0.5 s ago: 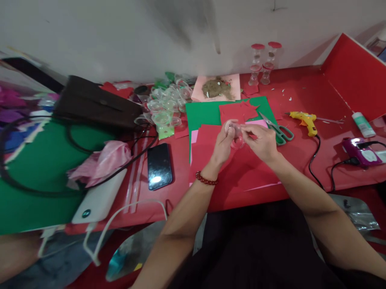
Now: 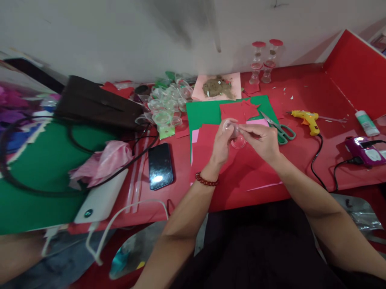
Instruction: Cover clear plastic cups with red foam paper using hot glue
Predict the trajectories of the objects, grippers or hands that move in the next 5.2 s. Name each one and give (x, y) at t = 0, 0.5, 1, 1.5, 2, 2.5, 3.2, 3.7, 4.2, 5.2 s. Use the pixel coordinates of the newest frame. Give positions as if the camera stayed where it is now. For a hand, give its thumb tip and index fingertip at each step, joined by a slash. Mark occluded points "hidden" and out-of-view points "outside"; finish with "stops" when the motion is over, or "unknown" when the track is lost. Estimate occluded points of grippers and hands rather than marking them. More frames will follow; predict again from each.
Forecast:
clear plastic cup: (230, 128) (231, 133) (230, 133) (231, 132) (226, 130) (208, 127) (215, 125) (220, 120) (224, 121) (227, 122)
yellow hot glue gun: (308, 118) (308, 118) (308, 118) (308, 118) (308, 118) (308, 118) (308, 118) (318, 90) (269, 110) (261, 121)
left hand: (233, 123)/(236, 125) (230, 121)/(232, 131) (232, 121)/(232, 132) (226, 118)/(232, 127) (215, 112)/(230, 125) (198, 111)/(211, 119) (204, 110)/(212, 117) (225, 118)/(217, 114) (227, 123)/(224, 110) (227, 120)/(226, 113)
right hand: (240, 131)/(235, 133) (239, 134)/(232, 135) (237, 135)/(234, 139) (240, 131)/(238, 133) (260, 119)/(258, 121) (254, 131)/(250, 130) (308, 121)/(316, 116) (300, 107)/(304, 104) (268, 116)/(264, 122) (260, 127)/(260, 134)

